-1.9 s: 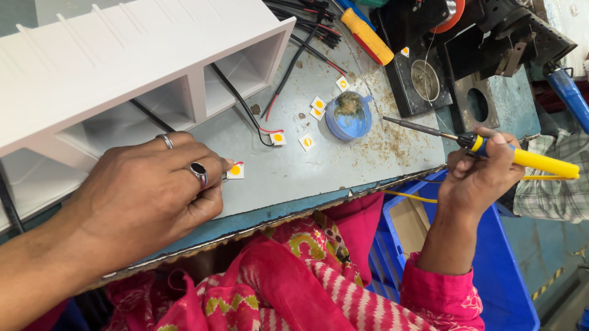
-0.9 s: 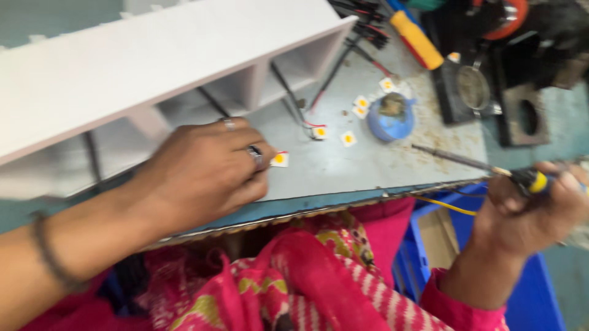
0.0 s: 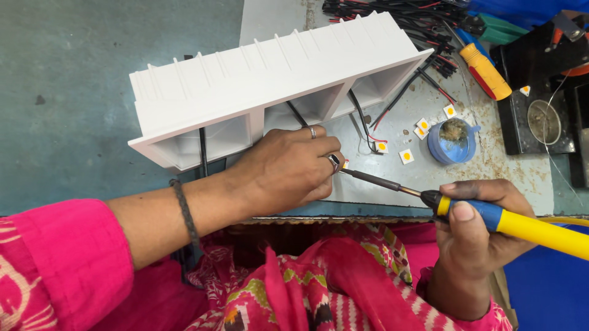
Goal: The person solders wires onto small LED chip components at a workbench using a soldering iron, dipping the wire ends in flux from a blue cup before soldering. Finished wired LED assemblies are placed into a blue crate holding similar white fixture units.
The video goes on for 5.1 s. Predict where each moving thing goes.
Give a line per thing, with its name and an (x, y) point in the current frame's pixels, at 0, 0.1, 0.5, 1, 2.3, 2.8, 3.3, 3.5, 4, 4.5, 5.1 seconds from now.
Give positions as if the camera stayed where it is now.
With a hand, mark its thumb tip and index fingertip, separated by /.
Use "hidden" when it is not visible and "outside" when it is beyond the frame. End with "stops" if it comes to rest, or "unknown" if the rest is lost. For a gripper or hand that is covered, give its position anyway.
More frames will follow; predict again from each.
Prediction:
yellow and blue soldering iron: (446, 206) (446, 206) (446, 207) (450, 206) (435, 211) (435, 212) (460, 214) (490, 205) (478, 157) (485, 156) (498, 112)
black cable with red and black leads: (203, 152) (203, 152) (203, 152) (203, 152) (203, 152) (203, 152) (203, 152) (203, 152) (203, 152) (203, 152) (198, 122)
black cable with red and black leads: (298, 115) (298, 115) (299, 116) (298, 116) (293, 119) (294, 120) (295, 118) (293, 114) (286, 108) (311, 116) (311, 116)
left hand: (326, 185)/(322, 173) (326, 185)/(324, 172) (327, 184)/(322, 174) (325, 183)/(324, 173) (320, 182)/(315, 176) (322, 183)/(315, 176) (324, 181)/(320, 174) (323, 183)/(321, 175) (320, 179)/(319, 173) (232, 198)/(223, 194) (211, 176)/(204, 175)
right hand: (466, 206)/(462, 194) (468, 207)/(464, 197) (464, 205)/(461, 197) (471, 204)/(471, 194) (450, 210)/(447, 200) (450, 210)/(446, 203) (488, 216)/(485, 209) (516, 218)/(518, 197) (500, 180)/(499, 154) (491, 180)/(503, 156) (440, 113)/(492, 87)

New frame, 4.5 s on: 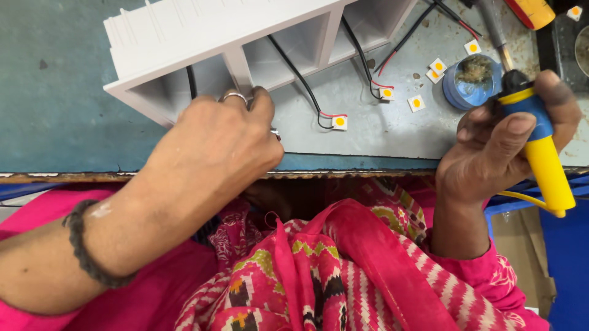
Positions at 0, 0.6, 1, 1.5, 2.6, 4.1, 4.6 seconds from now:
yellow and blue soldering iron: (517, 94) (537, 39) (486, 28) (529, 56) (566, 109) (555, 78) (519, 91)
blue flux cup: (472, 82) (472, 82) (472, 82) (472, 82) (472, 82) (467, 84) (430, 101)
white three-compartment fixture housing: (253, 39) (253, 39) (253, 39) (252, 43) outside stops
black cable with red and black leads: (192, 83) (183, 73) (182, 70) (314, 92) (302, 71) (325, 108) (328, 105)
left hand: (232, 150)/(224, 147) (212, 130)/(205, 130) (216, 118)/(212, 115) (278, 101)/(275, 95) (317, 110)/(312, 104) (309, 113)/(301, 111) (317, 110)/(309, 108)
right hand: (522, 120)/(540, 93) (465, 50)/(531, 7) (432, 33)/outside (452, 68)/(508, 38) (469, 124)/(579, 110) (442, 118)/(558, 68) (406, 133)/(516, 78)

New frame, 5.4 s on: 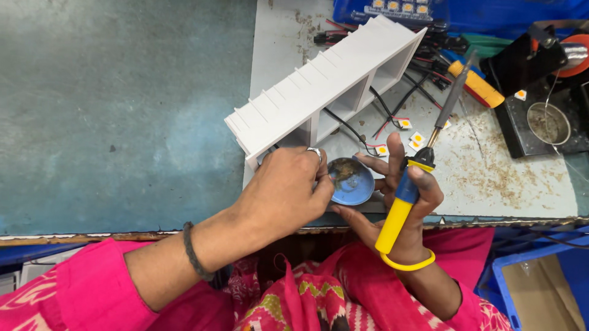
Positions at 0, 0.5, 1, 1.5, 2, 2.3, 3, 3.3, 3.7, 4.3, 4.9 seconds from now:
yellow and blue soldering iron: (421, 164) (412, 174) (418, 165) (420, 167) (421, 166) (526, 167) (503, 186) (502, 195) (470, 173) (463, 165) (470, 165)
blue flux cup: (349, 181) (345, 184) (350, 179) (347, 183) (351, 180) (435, 164) (406, 189) (400, 201) (371, 209) (371, 199) (379, 199)
black cable with red and black leads: (275, 147) (278, 149) (278, 148) (279, 148) (279, 148) (279, 151) (273, 141) (270, 143) (281, 156) stops
left hand: (326, 175)/(315, 177) (325, 177)/(315, 177) (326, 177)/(316, 175) (328, 172)/(319, 171) (329, 172)/(318, 171) (327, 181)/(322, 178) (340, 171)/(328, 164) (331, 175)/(323, 165) (330, 185)/(321, 181) stops
right hand: (336, 206)/(402, 176) (331, 207)/(391, 185) (335, 203)/(399, 178) (335, 211)/(402, 180) (335, 207)/(401, 178) (420, 188)/(505, 163) (406, 207)/(491, 181) (402, 215)/(509, 199) (367, 222)/(466, 180) (361, 216)/(458, 173) (366, 214)/(463, 173)

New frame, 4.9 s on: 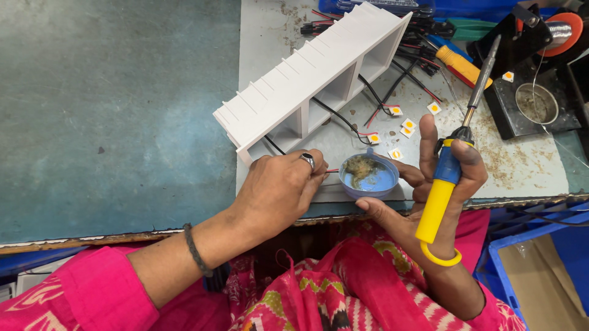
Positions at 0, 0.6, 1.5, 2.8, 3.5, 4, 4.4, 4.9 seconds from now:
yellow and blue soldering iron: (456, 143) (532, 135) (411, 153) (548, 177) outside outside outside outside
blue flux cup: (369, 177) (435, 149) (454, 137) stops
white and yellow LED chip: (395, 154) (395, 154) (351, 174) (336, 179) (336, 182) stops
left hand: (324, 173)/(315, 172) (324, 171)/(316, 169) (317, 191)/(314, 186) (320, 198)/(318, 187) (319, 198)/(317, 187) (315, 199)/(315, 188) (312, 204)/(306, 196) (314, 203)/(306, 195)
right hand: (360, 199)/(450, 151) (421, 169)/(529, 140) (361, 181)/(395, 157) (568, 203)/(570, 175) outside outside outside outside

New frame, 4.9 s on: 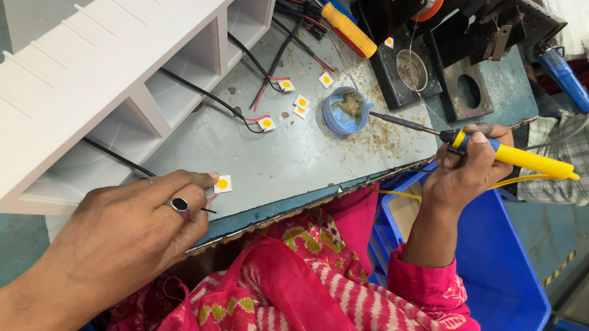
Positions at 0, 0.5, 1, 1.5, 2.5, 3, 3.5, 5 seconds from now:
yellow and blue soldering iron: (458, 140) (473, 154) (371, 181) (332, 182) (334, 195) (323, 197) (324, 199) (394, 162)
black cable with red and black leads: (127, 162) (126, 160) (139, 159) stops
left hand: (200, 214)/(185, 208) (204, 212)/(190, 209) (209, 207)/(201, 198) (209, 208)/(203, 196) (210, 207)/(198, 203) (211, 208)/(198, 206) (207, 211)/(186, 219) (202, 207)/(192, 211)
right hand: (484, 135)/(475, 137) (507, 149)/(502, 147) (395, 182)/(398, 169) (345, 179)/(350, 169) (340, 196)/(352, 185) (329, 197)/(342, 183) (329, 198)/(341, 184) (414, 189)/(410, 157)

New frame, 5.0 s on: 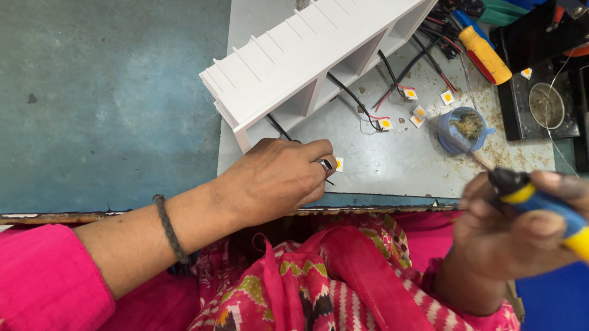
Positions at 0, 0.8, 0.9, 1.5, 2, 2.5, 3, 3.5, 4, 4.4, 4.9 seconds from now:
yellow and blue soldering iron: (515, 188) (467, 217) (450, 214) (444, 208) (434, 206) (483, 187) (401, 157) (396, 144) (402, 139) (402, 143) (413, 155)
left hand: (314, 180)/(305, 181) (319, 181)/(311, 176) (320, 182)/(312, 175) (320, 182)/(316, 175) (321, 184)/(316, 174) (319, 183)/(312, 177) (323, 181)/(312, 174) (323, 174)/(337, 166) (320, 179)/(317, 171) (318, 182)/(316, 172) (315, 182)/(311, 175)
right hand: (537, 218)/(534, 189) (486, 222)/(501, 213) (467, 217)/(486, 210) (454, 205)/(472, 202) (442, 206)/(460, 203) (495, 217)/(507, 189) (364, 178)/(377, 170) (339, 178)/(373, 162) (340, 171)/(377, 154) (338, 171)/(378, 156) (358, 178)/(394, 162)

